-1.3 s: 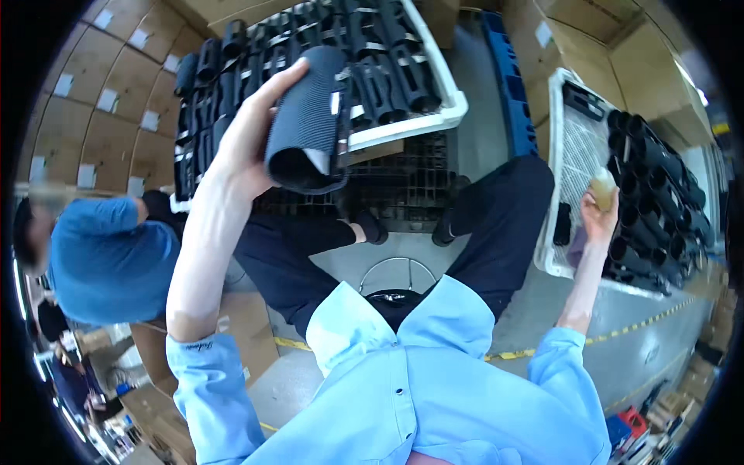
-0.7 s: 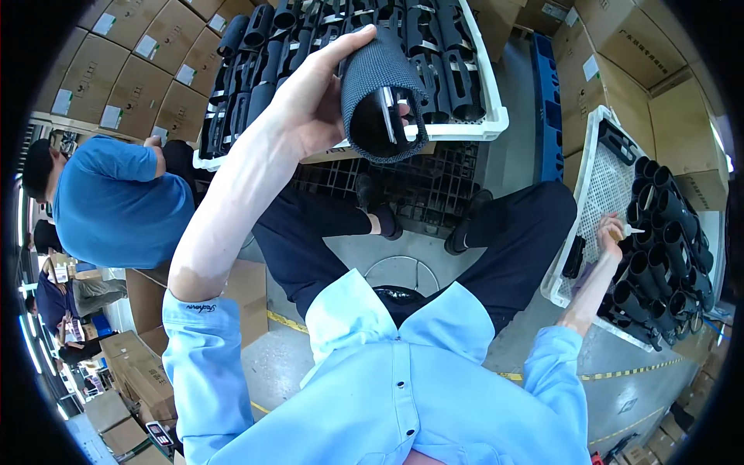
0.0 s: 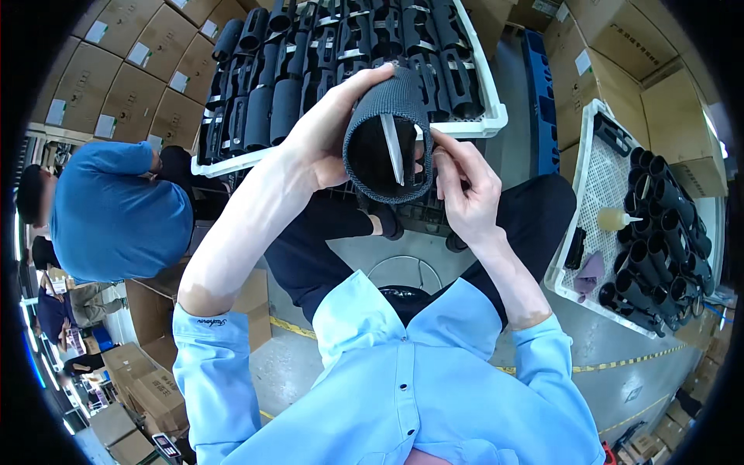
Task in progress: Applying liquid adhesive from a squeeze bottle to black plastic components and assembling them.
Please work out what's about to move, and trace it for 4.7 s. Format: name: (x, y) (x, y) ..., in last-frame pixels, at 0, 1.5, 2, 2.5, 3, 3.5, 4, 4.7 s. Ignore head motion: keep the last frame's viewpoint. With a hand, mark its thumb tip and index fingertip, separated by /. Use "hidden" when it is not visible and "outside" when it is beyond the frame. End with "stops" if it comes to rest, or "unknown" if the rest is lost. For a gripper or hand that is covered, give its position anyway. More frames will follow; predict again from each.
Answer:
black fabric-covered speaker shell: (388, 134) (382, 125) (354, 122) (357, 133) (401, 179) (422, 213) (420, 223) (406, 213)
left hand: (395, 64)/(405, 98) (357, 100)/(380, 105) (325, 93)/(355, 98) (338, 68)/(373, 93) (395, 108)/(417, 137) (431, 141)/(446, 164) (439, 155)/(447, 184) (424, 164)/(429, 193)
right hand: (440, 163)/(434, 145) (409, 174)/(409, 169) (394, 178)/(393, 158) (410, 160)/(394, 142) (434, 210)/(423, 179) (434, 234)/(423, 223) (442, 244)/(434, 239) (427, 231)/(419, 229)

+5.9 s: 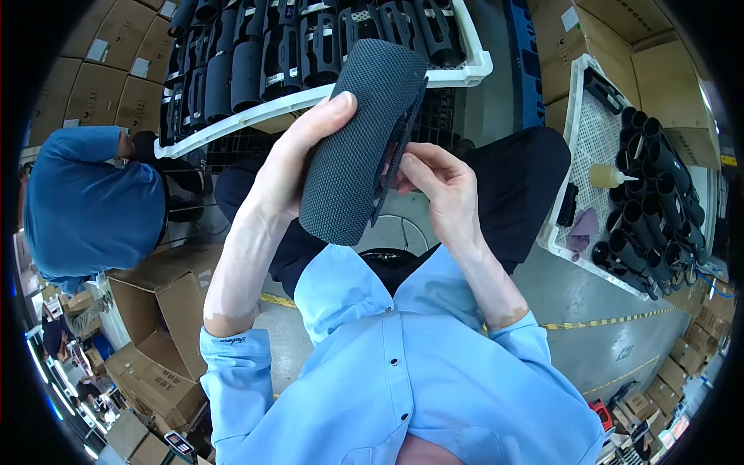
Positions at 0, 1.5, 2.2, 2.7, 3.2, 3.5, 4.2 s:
black fabric-covered speaker shell: (363, 139) (459, 168) (443, 144) (443, 150) (415, 108) (379, 103) (449, 155)
left hand: (358, 108)/(374, 93) (385, 187)/(397, 146) (377, 145)/(382, 121) (387, 147)/(393, 120) (362, 115)/(367, 103) (306, 91)/(320, 94) (399, 186)/(385, 150)
right hand: (411, 161)/(399, 145) (472, 144)/(442, 141) (438, 138)/(412, 142) (437, 135)/(408, 142) (420, 144)/(391, 156) (520, 111)/(508, 82) (499, 146)/(437, 125)

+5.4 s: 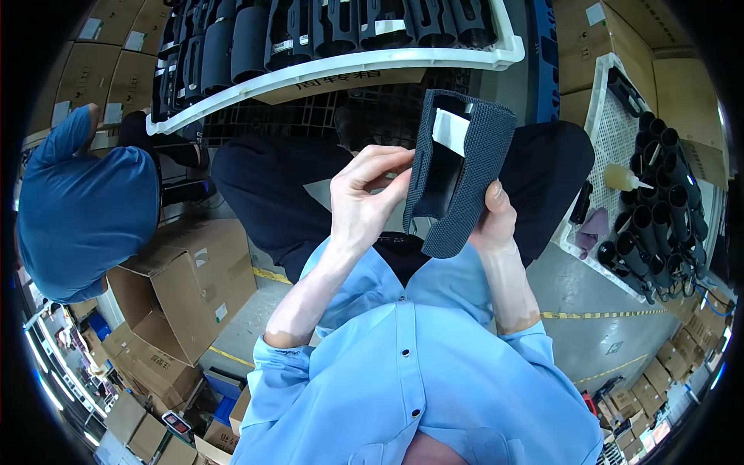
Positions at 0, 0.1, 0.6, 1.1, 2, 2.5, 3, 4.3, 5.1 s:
black fabric-covered speaker shell: (458, 172) (452, 175) (424, 198) (431, 203) (431, 202) (423, 220) (419, 236) (415, 264) (413, 255)
left hand: (415, 177)/(412, 159) (411, 176)/(408, 160) (400, 181)/(395, 165) (412, 217)/(398, 160) (401, 193)/(397, 175) (390, 206)/(390, 194) (387, 219)/(388, 206) (379, 257)/(378, 247) (368, 247)/(382, 229)
right hand: (490, 185)/(457, 146) (479, 190)/(451, 146) (451, 209)/(427, 165) (463, 208)/(420, 181) (451, 212)/(431, 173) (420, 265)/(420, 191) (418, 278)/(417, 207) (413, 327)/(414, 233) (416, 306)/(410, 224)

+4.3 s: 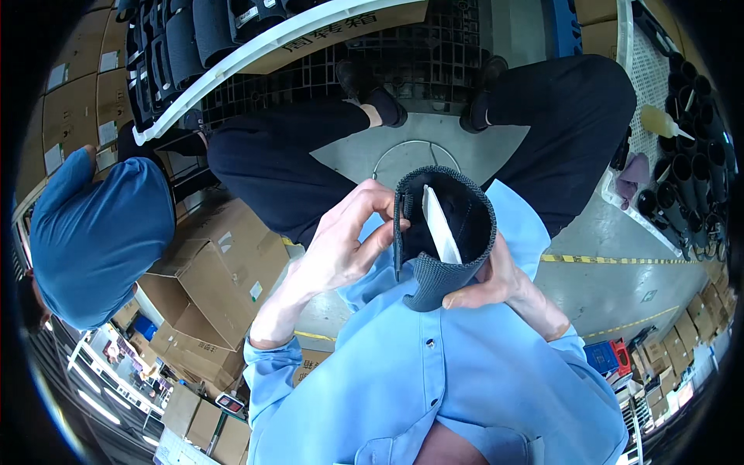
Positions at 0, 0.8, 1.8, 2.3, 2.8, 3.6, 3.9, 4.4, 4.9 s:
black fabric-covered speaker shell: (443, 235) (440, 224) (440, 210) (416, 223) (417, 212) (425, 245) (431, 250) (437, 242) (435, 242)
left hand: (400, 230)/(398, 219) (387, 218)/(400, 197) (397, 210)/(395, 190) (377, 201)/(380, 174) (393, 195)/(393, 164) (404, 226)/(411, 211) (410, 237)/(416, 223) (416, 227)/(430, 209) (412, 228)/(428, 209)
right hand: (445, 309)/(437, 198) (446, 287)/(432, 186) (468, 259)/(432, 187) (420, 292)/(429, 176) (424, 275)/(429, 164) (429, 294)/(439, 200) (430, 304)/(449, 211) (432, 298)/(454, 203) unknown

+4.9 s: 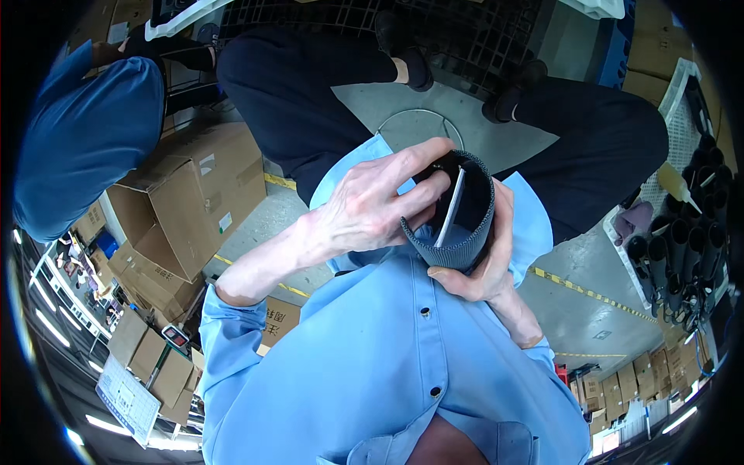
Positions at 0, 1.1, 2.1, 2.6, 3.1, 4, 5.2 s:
left hand: (428, 192)/(456, 176) (432, 191)/(447, 171) (448, 174)/(440, 165) (434, 178)/(432, 163) (432, 177)/(424, 174) (423, 173)/(423, 166) (419, 174)/(421, 166)

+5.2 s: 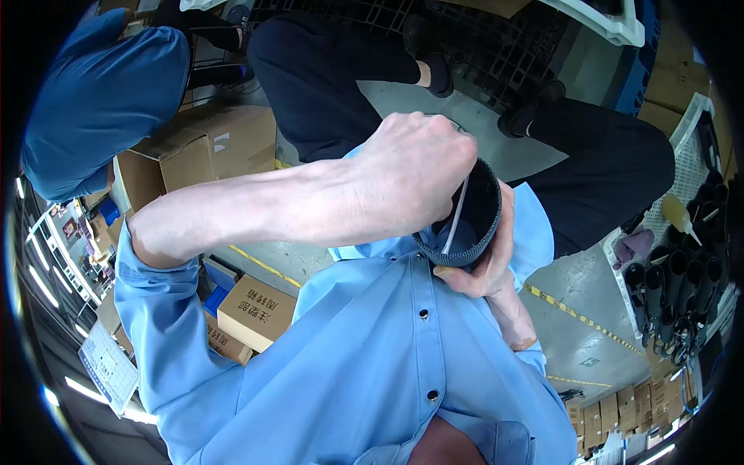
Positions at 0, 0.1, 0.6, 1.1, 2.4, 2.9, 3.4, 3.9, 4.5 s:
black fabric-covered speaker shell: (464, 214) (463, 211) (467, 203) (468, 197) (461, 194) (482, 177) (524, 164) (504, 186) (501, 51)
left hand: (433, 170)/(436, 163) (434, 172)/(438, 169) (451, 174)/(467, 172) (445, 155)/(457, 132) (444, 173)/(442, 166) (463, 159)/(470, 137) (474, 126)/(478, 101) (492, 127)/(506, 45) (490, 65)/(464, 39)
right hand: (433, 275)/(475, 177) (436, 276)/(477, 177) (437, 265)/(487, 172) (440, 260)/(486, 167) (437, 254)/(485, 164) (455, 236)/(499, 147) (580, 171)/(528, 125) (540, 140)/(493, 144) (587, 71)/(508, 65)

